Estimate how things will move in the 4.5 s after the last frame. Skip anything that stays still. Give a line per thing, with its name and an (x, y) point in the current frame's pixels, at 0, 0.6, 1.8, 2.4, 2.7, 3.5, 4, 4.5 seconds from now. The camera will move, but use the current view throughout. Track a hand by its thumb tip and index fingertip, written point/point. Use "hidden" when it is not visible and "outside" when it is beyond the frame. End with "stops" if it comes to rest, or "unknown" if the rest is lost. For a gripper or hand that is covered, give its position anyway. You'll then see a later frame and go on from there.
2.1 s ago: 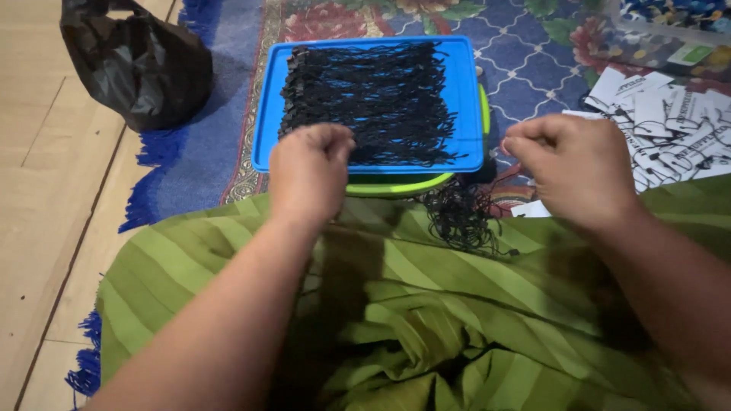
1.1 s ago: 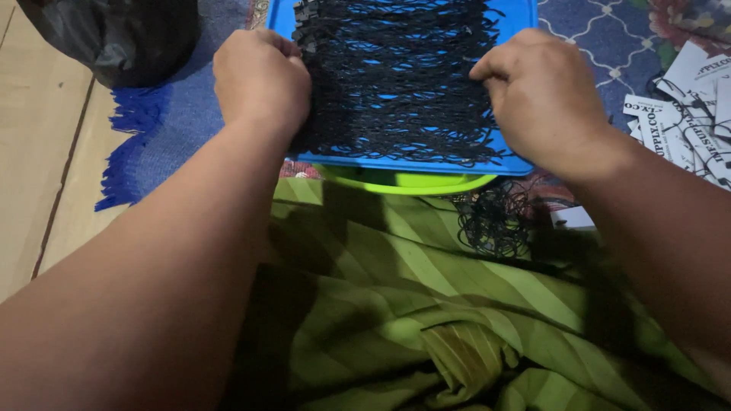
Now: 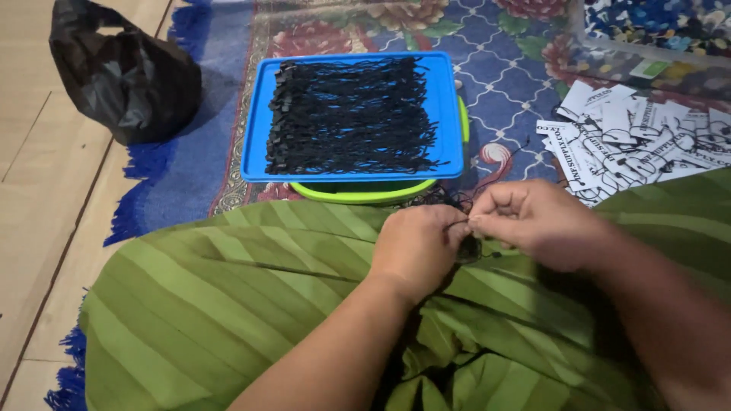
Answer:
tangled bunch of black tag strings: (463, 228) (467, 225) (453, 213) (453, 213) (453, 213) (453, 213) (469, 215) (472, 225)
black tag string: hidden hidden (425, 144) (370, 105) (360, 106) hidden hidden hidden
left hand: (462, 230)/(464, 225) (484, 258)/(476, 247) (352, 156)/(358, 147) (284, 109)/(293, 106) (277, 112)/(283, 113) (435, 182)/(438, 197) (478, 239)/(473, 244) (464, 226)/(466, 243)
right hand: (481, 225)/(478, 237) (476, 209)/(467, 212) (497, 147)/(498, 146) (451, 108)/(444, 116) (440, 110)/(437, 111) (487, 230)/(472, 227) (495, 225)/(489, 231) (505, 248)/(474, 206)

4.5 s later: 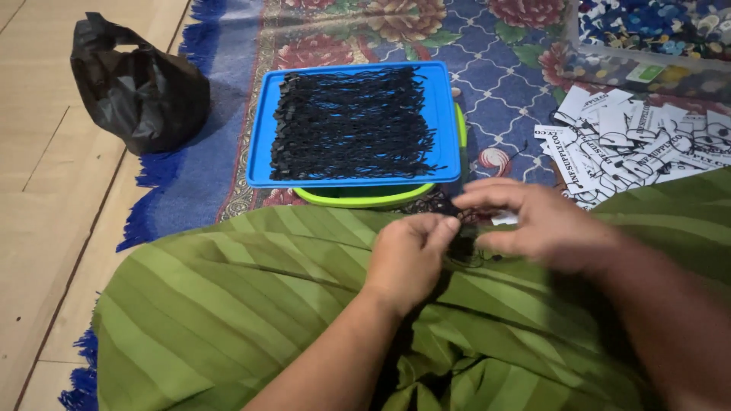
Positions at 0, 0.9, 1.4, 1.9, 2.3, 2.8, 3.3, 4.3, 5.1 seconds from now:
black tag string: hidden hidden (469, 199) (426, 180) (377, 146) (349, 125) hidden hidden hidden
left hand: (448, 225)/(452, 242) (469, 260)/(441, 194) (434, 226)/(441, 233) (350, 185)/(357, 183) (295, 148)/(303, 144) (269, 131)/(278, 128) (277, 130)/(281, 130) (440, 248)/(446, 243) (478, 255)/(460, 194)
right hand: (489, 246)/(459, 206) (472, 235)/(460, 243) (506, 180)/(504, 196) (506, 185)/(498, 184) (459, 154)/(452, 153) (425, 128)/(417, 127) (466, 125)/(454, 118) (478, 237)/(479, 241) (497, 218)/(480, 225)

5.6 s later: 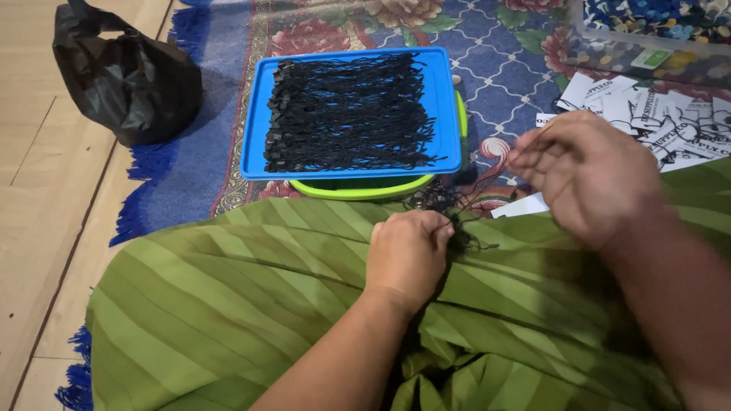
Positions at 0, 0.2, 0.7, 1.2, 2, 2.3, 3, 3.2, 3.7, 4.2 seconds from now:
tangled bunch of black tag strings: (452, 219) (456, 224) (466, 214) (462, 222) (453, 220) (425, 212) stops
black tag string: hidden hidden hidden hidden (458, 208) (445, 177) (367, 134) (357, 126) (348, 119) hidden
left hand: (442, 231)/(446, 238) (444, 231)/(445, 239) (445, 234)/(448, 235) (454, 221)/(453, 232) (435, 223)/(436, 213) (380, 182)/(382, 180) (287, 131)/(289, 130) (272, 124)/(282, 125) (269, 126)/(273, 124) (444, 218)/(445, 224)
right hand: (555, 131)/(549, 131) (543, 139)/(536, 140) (504, 185)/(503, 191) (491, 194)/(487, 199) (480, 205)/(474, 210) (512, 166)/(506, 167) (443, 144)/(445, 141) (434, 132)/(434, 128) (421, 123)/(419, 122) (482, 237)/(470, 225)

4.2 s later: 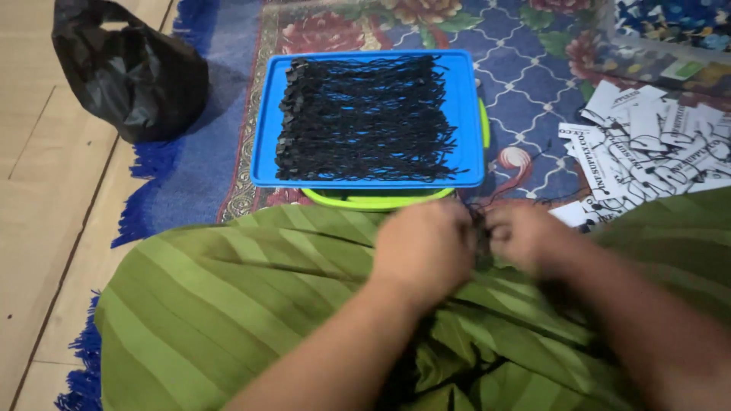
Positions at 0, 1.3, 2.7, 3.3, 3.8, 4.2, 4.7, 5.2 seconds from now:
tangled bunch of black tag strings: (479, 228) (476, 245) (472, 244) (465, 245) (458, 246) stops
black tag string: hidden hidden hidden hidden (431, 166) (402, 136) (376, 111) (369, 120)
left hand: (463, 238)/(462, 243) (460, 249)/(464, 244) (470, 267)/(477, 268) (454, 238)/(455, 235) (343, 176)/(347, 169) (311, 133)/(320, 140) (296, 115)/(298, 114) (292, 126)/(292, 121)
right hand: (496, 251)/(483, 237) (507, 243)/(504, 221) (501, 231)/(484, 234) (493, 235)/(483, 234) (523, 173)/(518, 174) (496, 146)/(481, 142) (461, 116)/(451, 108) (450, 130)/(446, 125)

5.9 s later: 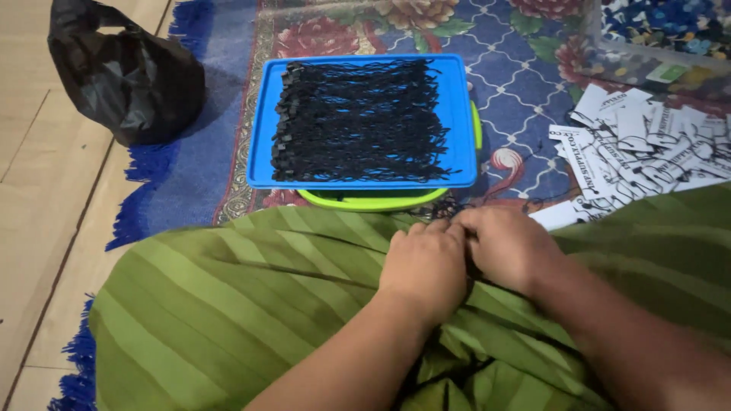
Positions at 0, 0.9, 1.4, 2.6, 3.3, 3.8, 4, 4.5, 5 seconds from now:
tangled bunch of black tag strings: hidden (457, 243) (455, 232) (440, 225) (468, 213) (468, 213) (468, 213) (468, 213) (481, 223)
black tag string: hidden hidden hidden (438, 203) (359, 126) (353, 124) (352, 127) hidden hidden
left hand: (454, 252)/(452, 239) (456, 246)/(456, 247) (399, 230)/(403, 222) (415, 208)/(420, 204) (273, 135)/(274, 127) (272, 129)/(276, 127) (270, 128)/(274, 125) (436, 213)/(434, 235) (487, 245)/(485, 243)
right hand: (468, 241)/(462, 240) (462, 261)/(439, 223) (508, 223)/(506, 219) (467, 214)/(453, 209) (450, 139)/(441, 130) (432, 131)/(423, 129) (435, 134)/(425, 133) (495, 229)/(492, 234) (511, 224)/(487, 214)

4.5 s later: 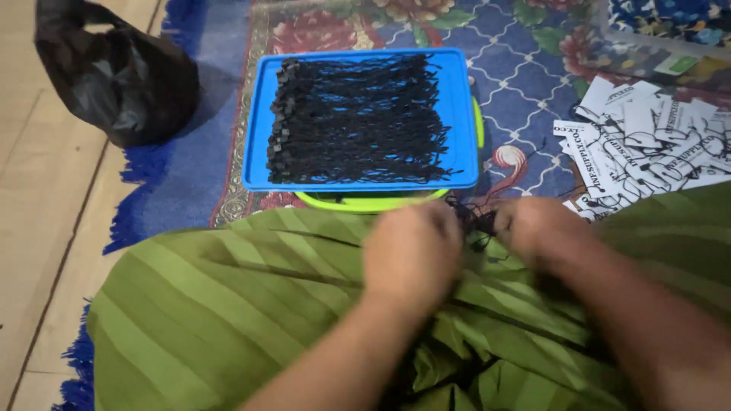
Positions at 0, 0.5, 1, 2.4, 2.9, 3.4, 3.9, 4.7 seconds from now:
left hand: (445, 216)/(443, 239) (496, 250)/(495, 248) (480, 245)/(483, 247) (471, 270)/(469, 217) (456, 226)/(464, 223) (502, 258)/(506, 238) (505, 254)/(482, 225) (483, 244)/(479, 254)
right hand: (505, 233)/(501, 238) (522, 229)/(498, 218) (509, 232)/(498, 228) (526, 199)/(515, 194) (529, 221)/(521, 220) (506, 247)/(517, 244) (517, 239)/(493, 227) (519, 236)/(509, 234)

